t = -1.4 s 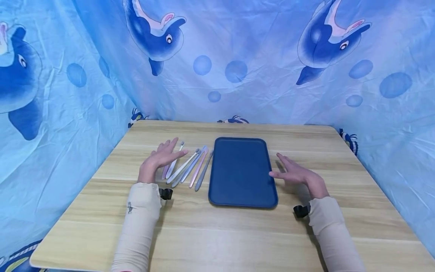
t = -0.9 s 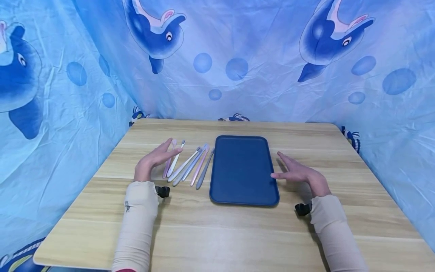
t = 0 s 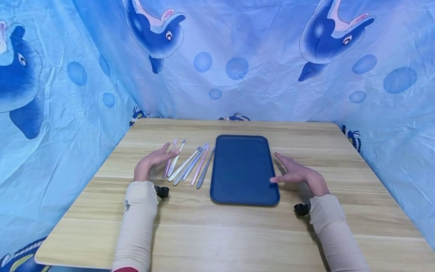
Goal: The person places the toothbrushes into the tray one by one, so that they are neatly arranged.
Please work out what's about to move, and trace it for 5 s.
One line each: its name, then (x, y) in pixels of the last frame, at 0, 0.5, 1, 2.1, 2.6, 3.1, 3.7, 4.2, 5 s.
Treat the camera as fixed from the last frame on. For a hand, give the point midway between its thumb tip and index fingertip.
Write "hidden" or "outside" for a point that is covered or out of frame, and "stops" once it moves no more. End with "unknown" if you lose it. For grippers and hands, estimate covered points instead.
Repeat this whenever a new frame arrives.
left hand: (168, 148) (167, 151) (166, 153) (166, 158) (167, 159) (165, 161) (166, 161) (166, 161) (167, 155)

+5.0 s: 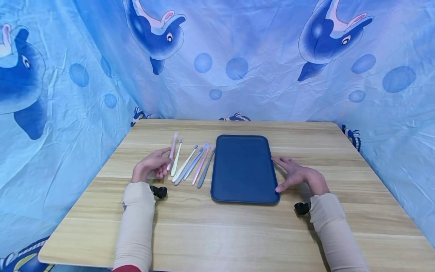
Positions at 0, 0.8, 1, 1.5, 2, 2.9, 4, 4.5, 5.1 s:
pink toothbrush: (173, 151) (180, 143) (183, 142) (194, 141) (202, 141) (217, 140) (238, 143) (246, 145) (256, 149)
left hand: (168, 155) (175, 147) (178, 146) (190, 144) (199, 145) (215, 144) (237, 147) (245, 148) (255, 152)

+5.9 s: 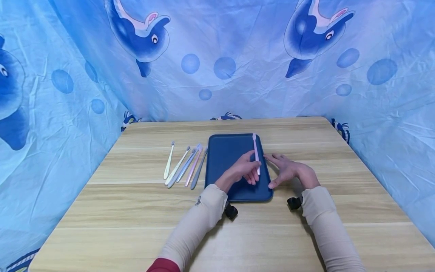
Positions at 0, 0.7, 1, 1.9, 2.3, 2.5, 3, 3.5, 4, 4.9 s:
pink toothbrush: (256, 154) (262, 158) (262, 161) (262, 164) stops
left hand: (256, 158) (263, 164) (263, 167) (264, 169) (264, 169) (264, 167) (264, 160) (258, 154) (248, 152) (220, 149)

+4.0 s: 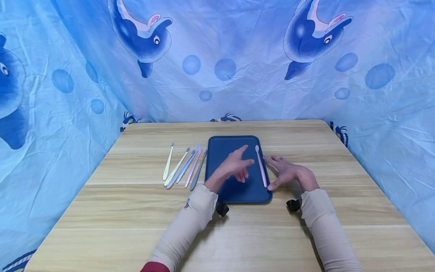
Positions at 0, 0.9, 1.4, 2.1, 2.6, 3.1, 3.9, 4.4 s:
left hand: (248, 153) (220, 150) (204, 147) (182, 147) (171, 150) (164, 155) (160, 164) (161, 166)

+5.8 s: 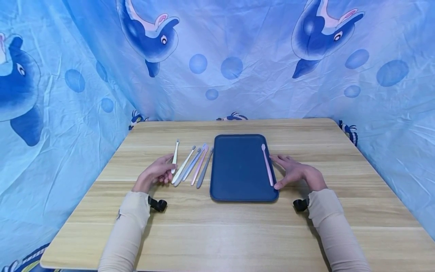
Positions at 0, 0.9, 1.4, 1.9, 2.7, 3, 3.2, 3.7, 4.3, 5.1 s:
cream white toothbrush: (175, 156) (179, 151) (184, 151) (193, 151) (208, 151) (214, 151) (219, 151) (226, 152) (233, 152) (245, 153)
left hand: (171, 160) (175, 155) (180, 155) (190, 154) (205, 155) (210, 156) (215, 155) (223, 155) (230, 155) (243, 157)

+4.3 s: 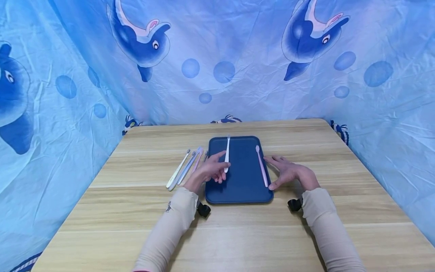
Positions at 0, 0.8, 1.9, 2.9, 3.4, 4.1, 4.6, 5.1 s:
cream white toothbrush: (227, 154) (239, 155) (253, 162) (256, 166) stops
left hand: (224, 158) (237, 159) (252, 167) (256, 170) (255, 168) (249, 163) (237, 160) (219, 155)

